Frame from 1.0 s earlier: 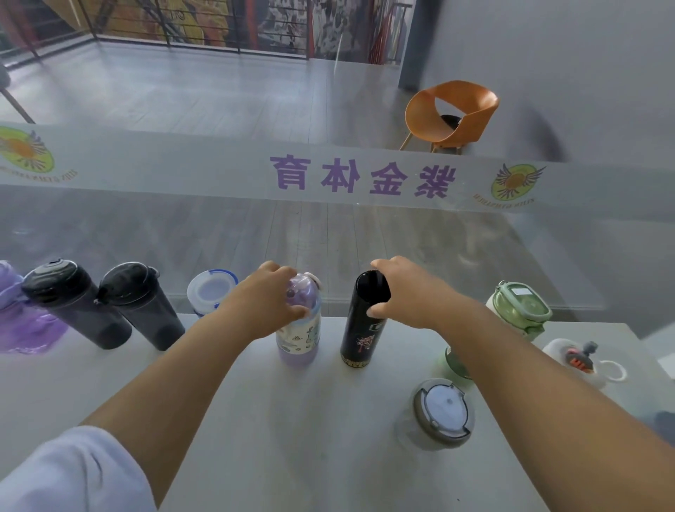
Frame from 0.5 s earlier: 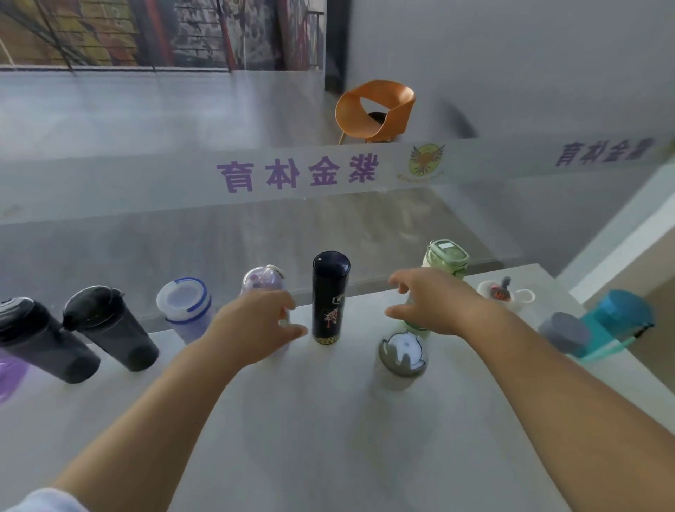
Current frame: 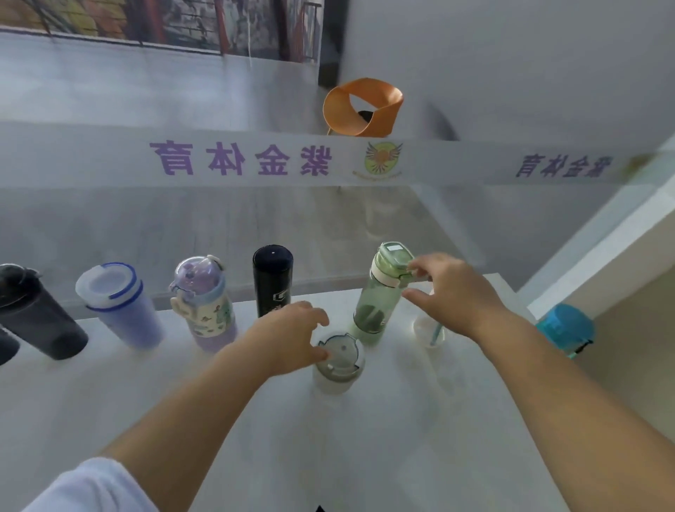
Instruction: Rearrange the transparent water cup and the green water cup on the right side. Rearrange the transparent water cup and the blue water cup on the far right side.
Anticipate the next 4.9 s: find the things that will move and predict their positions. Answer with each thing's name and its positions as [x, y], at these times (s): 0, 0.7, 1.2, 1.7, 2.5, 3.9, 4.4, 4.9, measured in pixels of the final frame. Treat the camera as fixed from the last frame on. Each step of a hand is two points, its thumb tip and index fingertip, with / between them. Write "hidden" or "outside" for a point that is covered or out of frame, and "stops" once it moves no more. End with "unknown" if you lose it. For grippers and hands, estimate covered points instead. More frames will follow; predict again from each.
clear cup with beige lid: [339, 362] [349, 351] [342, 310] [344, 303] stops
green water bottle: [382, 291] [387, 292] [397, 287] [400, 282] [407, 283] [400, 280] stops
clear straw cup with white lid: [429, 330] [429, 330] [429, 330] [429, 330] [429, 330] [460, 314] [460, 306] [460, 293]
clear bottle with gray cap: [492, 351] [492, 351] [492, 351] [492, 351] [492, 351] [518, 334] [526, 295] [509, 281]
left hand: [334, 348]/[332, 317] [363, 362]/[351, 325] [360, 308]/[341, 287] [363, 294]/[344, 267] [363, 294]/[348, 281] [463, 327]/[444, 293] [478, 316]/[454, 295] [474, 302]/[451, 284]
right hand: [402, 287]/[406, 263] [386, 276]/[379, 238] [398, 270]/[389, 239] [402, 263]/[395, 232] [424, 259]/[418, 227] [528, 335]/[505, 309] [533, 290]/[522, 269] [517, 274]/[506, 254]

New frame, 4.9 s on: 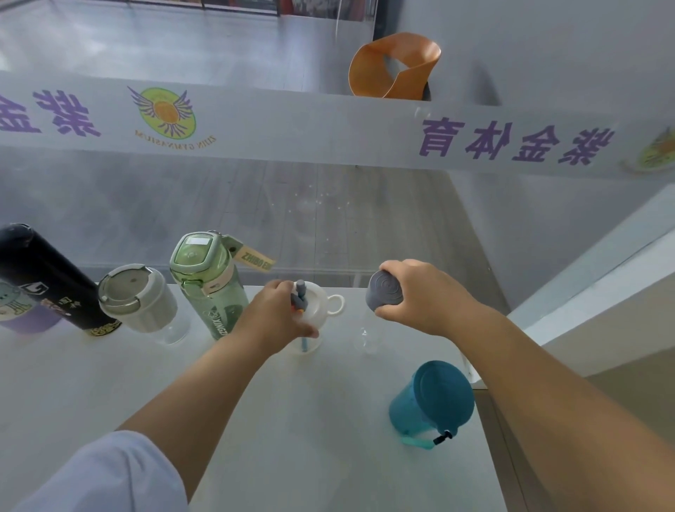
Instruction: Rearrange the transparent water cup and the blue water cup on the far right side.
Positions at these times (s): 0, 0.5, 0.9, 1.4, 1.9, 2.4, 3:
teal blue bottle with strap: [431, 403] [431, 403] [431, 403] [431, 403] [418, 378] [432, 327] [433, 316]
left hand: [321, 332]/[302, 301] [323, 332]/[301, 299] [303, 323]/[286, 294] [328, 365]/[313, 346] [349, 376]/[335, 350] [348, 366]/[335, 341] [347, 356]/[333, 330]
right hand: [375, 305]/[380, 271] [369, 301]/[377, 263] [371, 298]/[389, 248] [417, 362]/[426, 314] [434, 401]/[430, 344] [447, 328]/[450, 286] [448, 316]/[456, 276]

